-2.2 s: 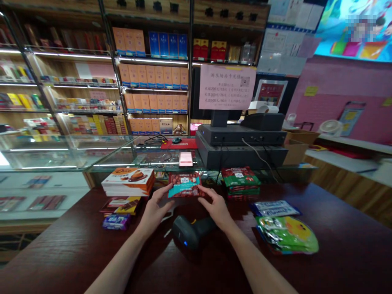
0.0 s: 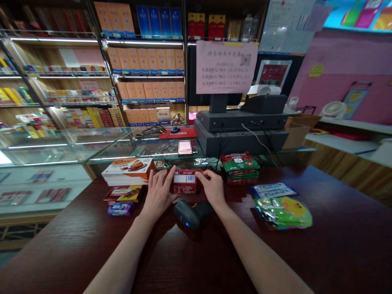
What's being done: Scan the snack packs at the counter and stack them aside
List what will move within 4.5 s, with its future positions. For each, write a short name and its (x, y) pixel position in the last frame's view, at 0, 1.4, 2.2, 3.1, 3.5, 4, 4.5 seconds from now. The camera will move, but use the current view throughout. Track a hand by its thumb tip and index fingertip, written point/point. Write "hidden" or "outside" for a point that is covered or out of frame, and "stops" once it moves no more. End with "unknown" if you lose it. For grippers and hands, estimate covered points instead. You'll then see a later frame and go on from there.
teal and red snack pack: (184, 182) (174, 178) (171, 178) (170, 178) (170, 178) (170, 178) (173, 179)
black handheld barcode scanner: (192, 214) (192, 214) (192, 214) (199, 193) (199, 193) (194, 210) (193, 210)
left hand: (178, 191)/(174, 167) (168, 188)/(165, 168) (166, 188)/(163, 168) (165, 188)/(162, 169) (164, 188)/(162, 168) (165, 188)/(162, 168) (166, 189)/(165, 169)
right hand: (197, 172)/(199, 180) (199, 183)/(194, 175) (204, 223)/(191, 199) (207, 204)/(202, 189) (206, 205)/(202, 191) (204, 219)/(196, 203) (203, 206)/(196, 191)

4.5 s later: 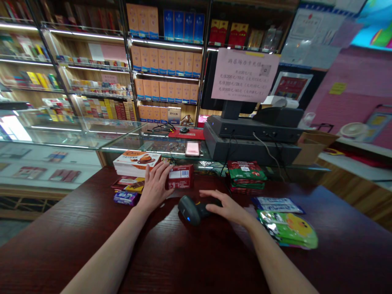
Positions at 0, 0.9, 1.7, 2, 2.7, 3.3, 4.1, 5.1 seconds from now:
teal and red snack pack: (179, 177) (191, 185) (191, 184) (191, 182) (190, 176) (185, 173) (175, 178) (172, 176)
left hand: (171, 185)/(173, 166) (179, 190)/(185, 173) (177, 184)/(182, 171) (176, 181)/(178, 172) (172, 182)/(174, 181) (172, 182)/(174, 175) (163, 185)/(171, 171) (164, 188)/(170, 184)
right hand: (205, 208)/(200, 193) (201, 184)/(204, 185) (204, 182)/(205, 185) (204, 181)/(203, 184) (200, 185)/(200, 181) (197, 186)/(195, 182) (188, 193)/(183, 185) (183, 191)/(180, 183)

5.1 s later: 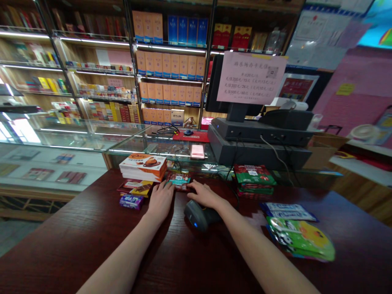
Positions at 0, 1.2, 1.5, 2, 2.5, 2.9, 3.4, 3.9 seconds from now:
left hand: (170, 192)/(175, 187) (168, 191)/(177, 183) (172, 192)/(182, 183) (184, 191)/(193, 183) (207, 179)/(214, 175) (227, 177)/(234, 170) (237, 180)/(240, 168) (238, 182)/(239, 170)
right hand: (189, 195)/(186, 187) (195, 195)/(191, 184) (204, 196)/(200, 184) (223, 190)/(216, 179) (243, 182)/(236, 172) (258, 179)/(252, 170) (265, 180)/(264, 170) (263, 182)/(263, 171)

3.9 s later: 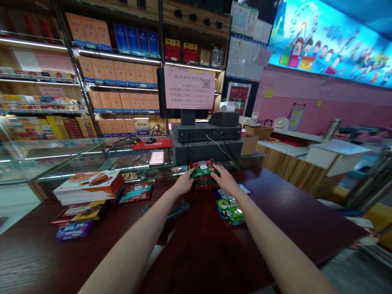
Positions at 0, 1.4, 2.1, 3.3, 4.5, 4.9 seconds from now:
green and red snack pack: (203, 169) (196, 174) (175, 179) (152, 179) (154, 185) (151, 186)
left hand: (192, 179)/(194, 168) (185, 185)/(190, 177) (163, 192)/(168, 183) (143, 196)/(143, 181) (140, 197)/(143, 189) (139, 193)/(140, 190)
right hand: (211, 174)/(212, 165) (203, 182)/(204, 170) (183, 191)/(184, 175) (173, 193)/(164, 176) (174, 188)/(168, 181) (170, 186)/(169, 185)

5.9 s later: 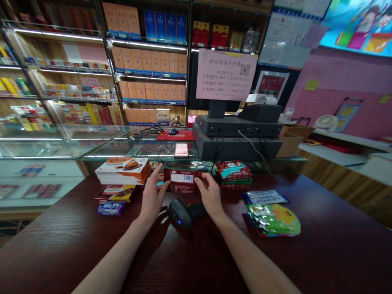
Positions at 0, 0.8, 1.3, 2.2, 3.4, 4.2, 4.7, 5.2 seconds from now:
black handheld barcode scanner: (185, 213) (185, 213) (185, 213) (185, 213) (189, 196) (188, 198) (188, 213) (190, 214)
green and red snack pack: (182, 181) (183, 181) (177, 182) (169, 179) stops
left hand: (168, 182)/(162, 166) (175, 190)/(176, 169) (169, 189)/(169, 167) (159, 185)/(161, 166) stops
right hand: (196, 178)/(198, 181) (196, 175)/(197, 177) (191, 180)/(190, 178) (192, 187)/(189, 179) (195, 207)/(190, 191) (194, 211)/(190, 194) (198, 224)/(191, 207) (199, 221)/(190, 202)

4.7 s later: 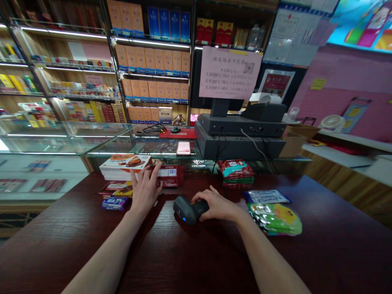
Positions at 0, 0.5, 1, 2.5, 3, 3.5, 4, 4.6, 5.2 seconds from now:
green and red snack pack: (168, 176) (170, 176) (178, 181) (182, 180) (180, 177) (180, 177) (174, 176) (172, 180) (170, 180)
left hand: (158, 183)/(159, 163) (160, 183)/(162, 164) (168, 185)/(172, 167) (163, 180)/(168, 180) (160, 180)/(166, 178) (162, 180)/(166, 178) (157, 178)/(162, 179) (158, 183)/(162, 184) (164, 186)/(169, 180)
right hand: (199, 221)/(193, 204) (200, 218)/(191, 199) (194, 186)/(194, 177) (199, 182)/(194, 177) (195, 192)/(193, 172) (191, 186)/(193, 170) (186, 188)/(186, 171) (182, 188)/(182, 175) (183, 187)/(181, 177)

